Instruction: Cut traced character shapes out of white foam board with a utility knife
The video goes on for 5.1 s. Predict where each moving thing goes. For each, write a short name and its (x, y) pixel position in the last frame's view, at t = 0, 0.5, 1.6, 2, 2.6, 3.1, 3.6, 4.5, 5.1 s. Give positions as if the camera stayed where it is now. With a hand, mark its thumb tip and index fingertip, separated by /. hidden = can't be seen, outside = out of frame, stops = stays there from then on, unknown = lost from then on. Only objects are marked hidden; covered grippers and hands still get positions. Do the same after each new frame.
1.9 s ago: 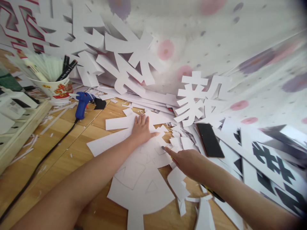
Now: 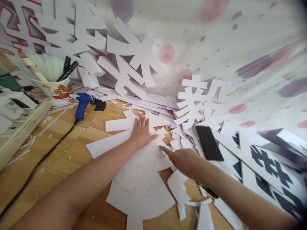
white foam board with traced character: (141, 169) (141, 169) (139, 170) (139, 170) (150, 167) (155, 171) stops
yellow and black utility knife: (182, 167) (184, 170) (196, 161) (194, 163) (216, 154) (186, 165) stops
left hand: (160, 135)/(148, 118) (160, 135)/(148, 119) (155, 128)/(148, 124) (156, 135)/(148, 125) (154, 124)/(147, 122) (150, 135)/(149, 126) (163, 150)/(156, 131) stops
right hand: (175, 158)/(164, 147) (178, 162)/(165, 149) (191, 155)/(188, 144) (191, 157)/(189, 144) (207, 148)/(210, 135) (182, 159)/(178, 146) (180, 159)/(173, 145) (180, 159)/(172, 146) (187, 163)/(170, 145)

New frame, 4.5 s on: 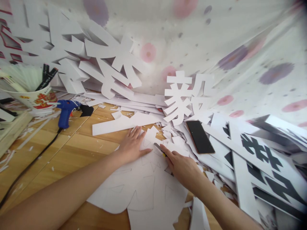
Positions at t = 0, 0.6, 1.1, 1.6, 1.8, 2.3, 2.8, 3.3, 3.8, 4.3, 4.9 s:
yellow and black utility knife: (173, 163) (174, 163) (175, 164) (174, 164) (175, 163) (176, 162) (177, 164) (177, 164) (179, 166) (182, 169) (175, 167)
right hand: (170, 157)/(162, 144) (176, 160)/(160, 143) (179, 164)/(162, 144) (173, 161)/(161, 145) (171, 160)/(160, 145) (173, 160)/(159, 144) (173, 160)/(160, 146) (175, 160)/(161, 146) (180, 166)/(162, 149) (178, 166)/(164, 151) (169, 160)/(162, 147)

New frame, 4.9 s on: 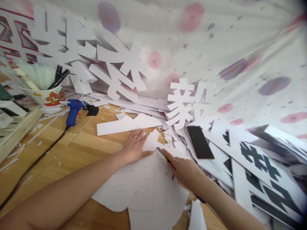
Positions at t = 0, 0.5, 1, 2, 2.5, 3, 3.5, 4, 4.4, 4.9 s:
white foam board with traced character: (147, 175) (147, 175) (147, 175) (147, 174) (145, 173) (136, 168) stops
yellow and black utility knife: (176, 170) (175, 169) (177, 167) (194, 175) (192, 175) (194, 172) (185, 172) (177, 174) (176, 173) (176, 171)
left hand: (154, 152)/(148, 134) (154, 152)/(148, 134) (154, 152)/(148, 134) (154, 151)/(147, 134) (144, 139)/(136, 131) (153, 136)/(152, 123) (159, 143)/(160, 130) (160, 150)/(158, 131) stops
right hand: (170, 162)/(163, 149) (170, 161)/(163, 149) (172, 159)/(161, 148) (184, 166)/(176, 151) (186, 168)/(184, 152) (189, 162)/(184, 147) (179, 170)/(171, 154) (171, 168)/(162, 157) (171, 169)/(162, 157) (179, 171)/(160, 157)

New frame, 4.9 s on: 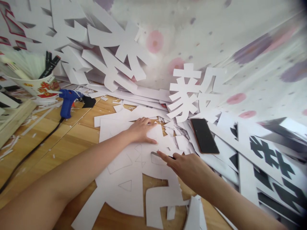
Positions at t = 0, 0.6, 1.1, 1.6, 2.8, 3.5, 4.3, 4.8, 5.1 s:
white foam board with traced character: (134, 159) (133, 159) (134, 159) (134, 160) (133, 160) (134, 160) (138, 160) (145, 160) (145, 160)
yellow and black utility knife: (175, 165) (175, 164) (178, 163) (179, 164) (174, 169) (177, 164) (197, 166) (177, 162) (176, 162)
left hand: (158, 144)/(158, 124) (157, 144)/(158, 124) (157, 144)/(157, 123) (158, 144)/(158, 124) (158, 144)/(157, 124) (156, 144)/(157, 124) (160, 136)/(155, 113) (149, 128)/(139, 117) (151, 131)/(140, 116)
right hand: (178, 165)/(158, 151) (183, 169)/(158, 151) (189, 170)/(159, 152) (191, 168)/(161, 153) (173, 166)/(158, 151) (190, 168)/(160, 153) (190, 160)/(182, 142) (173, 157)/(167, 142) (172, 155)/(165, 142)

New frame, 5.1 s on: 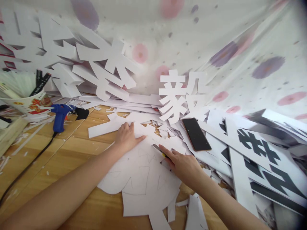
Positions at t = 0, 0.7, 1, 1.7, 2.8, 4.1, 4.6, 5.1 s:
yellow and black utility knife: (172, 164) (171, 162) (172, 159) (173, 159) (176, 157) (174, 163) (173, 163) (173, 159)
right hand: (167, 157)/(160, 146) (167, 157)/(158, 146) (171, 158)/(157, 144) (176, 160)/(157, 145) (181, 162)/(159, 147) (170, 157)/(160, 145) stops

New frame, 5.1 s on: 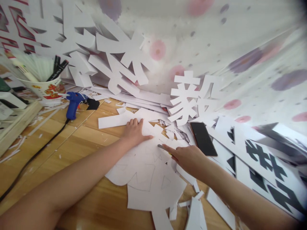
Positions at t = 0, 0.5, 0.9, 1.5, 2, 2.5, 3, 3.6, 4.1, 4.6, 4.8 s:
white foam board with traced character: (148, 164) (148, 165) (149, 165) (148, 165) (146, 159) (132, 156) (132, 159) (134, 160) (134, 159) (139, 162) (138, 162)
yellow and black utility knife: (180, 160) (182, 161) (184, 162) (185, 165) (199, 165) (192, 160) (198, 166) stops
left hand: (153, 136)/(143, 120) (153, 137)/(143, 119) (153, 137)/(143, 119) (154, 138)/(143, 121) (152, 133)/(140, 117) (146, 119)/(142, 108) (151, 124)/(150, 113) (156, 125)/(155, 112) (155, 124)/(154, 111) (159, 126)/(158, 112) (158, 126)/(157, 113)
right hand: (175, 156)/(163, 144) (181, 159)/(165, 146) (184, 160)/(166, 148) (182, 163)/(167, 149) (191, 160)/(185, 143) (189, 155)/(186, 142) (165, 155)/(162, 152) (172, 158)/(169, 154) (168, 157)/(168, 154) (168, 161)/(162, 155) (165, 160)/(161, 156)

